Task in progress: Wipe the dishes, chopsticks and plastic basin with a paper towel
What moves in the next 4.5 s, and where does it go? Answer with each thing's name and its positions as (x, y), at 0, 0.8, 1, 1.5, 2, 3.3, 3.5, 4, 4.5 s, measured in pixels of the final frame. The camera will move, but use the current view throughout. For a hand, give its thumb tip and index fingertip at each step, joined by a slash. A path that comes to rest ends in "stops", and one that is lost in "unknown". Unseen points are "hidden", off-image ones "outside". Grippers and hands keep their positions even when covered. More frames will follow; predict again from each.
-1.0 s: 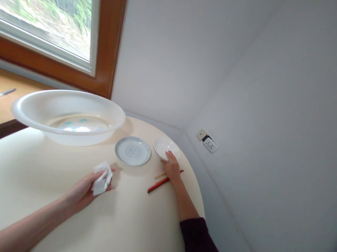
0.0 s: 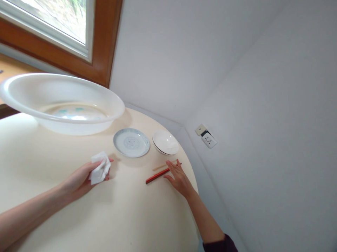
red chopsticks: (164, 172) (163, 172) (163, 173) (164, 175) (160, 181) (150, 148) (148, 143) (134, 129) (133, 132)
right hand: (165, 175)/(168, 162) (158, 175)/(160, 157) (158, 177)/(158, 159) (161, 177)/(158, 161) (158, 183)/(153, 165) unknown

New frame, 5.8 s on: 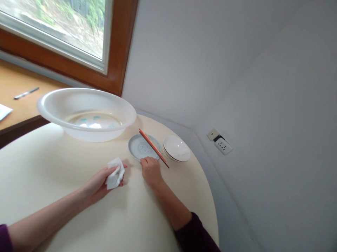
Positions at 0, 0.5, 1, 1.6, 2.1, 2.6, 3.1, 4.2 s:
white paper towel: (115, 174) (115, 174) (116, 173) (89, 154) (92, 125) stops
translucent white plastic basin: (88, 115) (88, 115) (88, 115) (88, 115) (88, 115) (96, 117) hidden (55, 151)
left hand: (121, 168)/(126, 167) (120, 167)/(125, 168) (119, 167)/(125, 167) (99, 152)/(93, 153) (100, 105)/(86, 79) (55, 97)/(40, 97) unknown
right hand: (142, 164)/(141, 165) (144, 161)/(143, 163) (144, 161)/(142, 160) (134, 173)/(128, 171) (134, 174)/(127, 175) (132, 175)/(127, 178) (139, 170)/(134, 171) (139, 213)/(141, 186)

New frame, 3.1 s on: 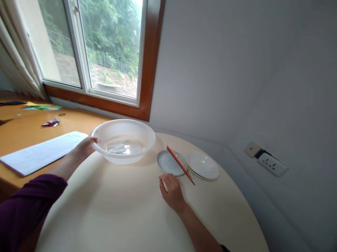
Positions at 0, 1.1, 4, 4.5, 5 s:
white paper towel: (119, 148) (119, 148) (119, 148) (134, 182) (104, 224)
translucent white plastic basin: hidden (112, 156) (111, 177) (135, 205) (137, 208)
right hand: (161, 180)/(157, 180) (163, 222)/(163, 194) (180, 186)/(181, 196) (139, 178)/(137, 174) (106, 229)/(106, 221)

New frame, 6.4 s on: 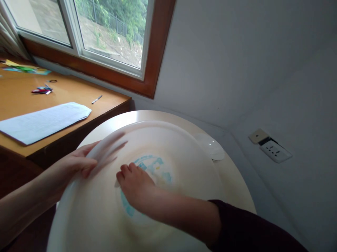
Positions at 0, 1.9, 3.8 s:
white paper towel: (118, 182) (140, 165) (141, 187)
translucent white plastic basin: (140, 185) (137, 183) (132, 167)
left hand: (102, 168)/(119, 135) (92, 168)/(120, 131) (85, 156)/(100, 127)
right hand: (123, 183)/(120, 178) (142, 192)/(141, 167) (150, 205)/(146, 200)

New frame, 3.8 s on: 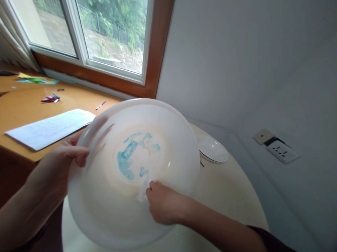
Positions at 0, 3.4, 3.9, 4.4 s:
white paper towel: (144, 190) (168, 179) (74, 178) (73, 152)
translucent white plastic basin: (134, 170) (131, 154) (130, 167) (130, 177)
left hand: (90, 159)/(104, 132) (85, 163)/(81, 121) unknown
right hand: (153, 208)/(150, 204) (179, 182)/(177, 184) (69, 189)/(71, 169) (77, 152)/(78, 150)

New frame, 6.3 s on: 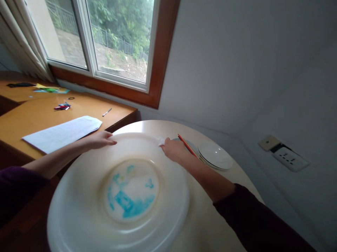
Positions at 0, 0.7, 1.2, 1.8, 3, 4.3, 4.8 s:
white paper towel: (162, 142) (140, 142) (163, 142) (135, 210) (206, 160) (169, 105) (123, 152)
translucent white plastic basin: (124, 193) (114, 206) (121, 180) (118, 173) (127, 148) (115, 146) (109, 101)
left hand: (116, 143)/(110, 144) (114, 152)/(115, 146) (109, 140)/(108, 134) (106, 139)/(104, 132) (100, 153)/(93, 150) (38, 121)/(54, 147) (50, 115)/(76, 130)
right hand: (162, 146)/(166, 144) (143, 144)/(146, 141) (169, 147)/(166, 138) (139, 215)/(137, 206) (215, 153)/(204, 142) (169, 101)/(156, 108) (134, 163)/(125, 149)

